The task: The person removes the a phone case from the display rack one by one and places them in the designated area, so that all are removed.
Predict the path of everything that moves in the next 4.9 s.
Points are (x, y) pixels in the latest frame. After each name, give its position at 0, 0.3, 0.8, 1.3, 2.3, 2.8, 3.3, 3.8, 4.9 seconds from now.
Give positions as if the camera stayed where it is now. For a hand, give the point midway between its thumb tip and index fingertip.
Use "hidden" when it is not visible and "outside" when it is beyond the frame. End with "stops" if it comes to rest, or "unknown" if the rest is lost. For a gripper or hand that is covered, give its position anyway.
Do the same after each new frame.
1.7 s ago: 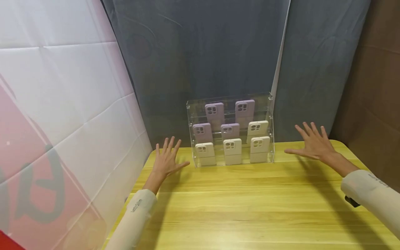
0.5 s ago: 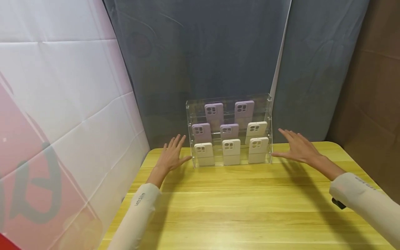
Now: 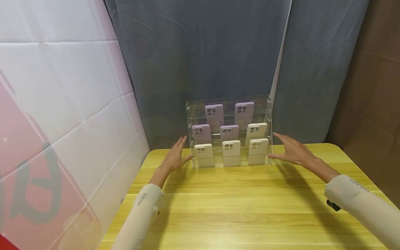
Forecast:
white phone case: (258, 151) (258, 151) (258, 151) (258, 151) (257, 150) (257, 146) (258, 141) (255, 141) (225, 158)
right hand: (262, 144) (261, 144) (259, 143) (257, 142) (256, 142) (256, 138) (258, 132) (256, 130) (225, 142)

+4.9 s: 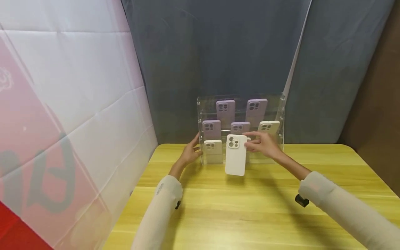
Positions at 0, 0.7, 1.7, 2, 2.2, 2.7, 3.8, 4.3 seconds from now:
white phone case: (236, 155) (218, 167) (200, 182) (194, 185) (192, 186) (190, 187) stops
right hand: (235, 139) (217, 151) (200, 165) (195, 167) (192, 169) (190, 171) (192, 170) (196, 168)

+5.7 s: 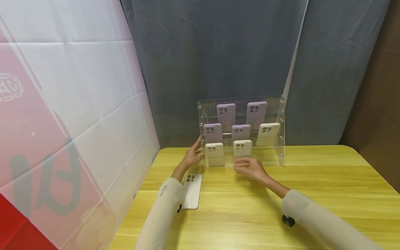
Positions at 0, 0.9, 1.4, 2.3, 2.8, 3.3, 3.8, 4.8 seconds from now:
white phone case: (242, 151) (242, 151) (242, 152) (242, 149) (240, 146) (239, 142) (235, 146) (225, 167)
right hand: (227, 164) (246, 153) (242, 146) (240, 144) (239, 140) (238, 137) (235, 138) (224, 153)

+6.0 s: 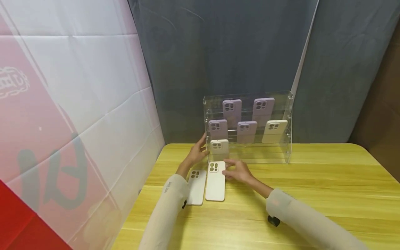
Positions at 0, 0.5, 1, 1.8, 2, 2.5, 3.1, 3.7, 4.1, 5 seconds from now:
right hand: (215, 166) (212, 172) (213, 172) (214, 173) (215, 173) (214, 172) (218, 168) (222, 158) (223, 152) (219, 145)

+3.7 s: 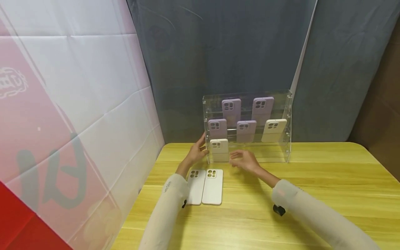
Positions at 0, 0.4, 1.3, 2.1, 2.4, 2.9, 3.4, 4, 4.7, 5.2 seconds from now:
white phone case: (219, 150) (219, 150) (219, 150) (222, 147) (223, 145) (227, 142) (230, 141) (235, 150) (237, 167) (235, 175)
right hand: (222, 158) (223, 152) (219, 144) (220, 142) (222, 140) (226, 136) (230, 134) (235, 139) (234, 152) (234, 160)

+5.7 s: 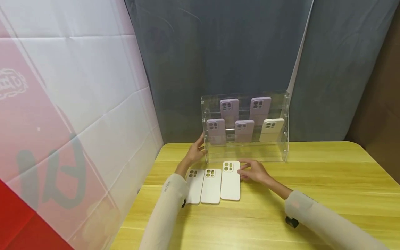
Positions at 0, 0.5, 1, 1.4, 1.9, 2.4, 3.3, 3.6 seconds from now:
right hand: (230, 165) (229, 170) (229, 171) (229, 172) (231, 171) (240, 167) (261, 150) (267, 144)

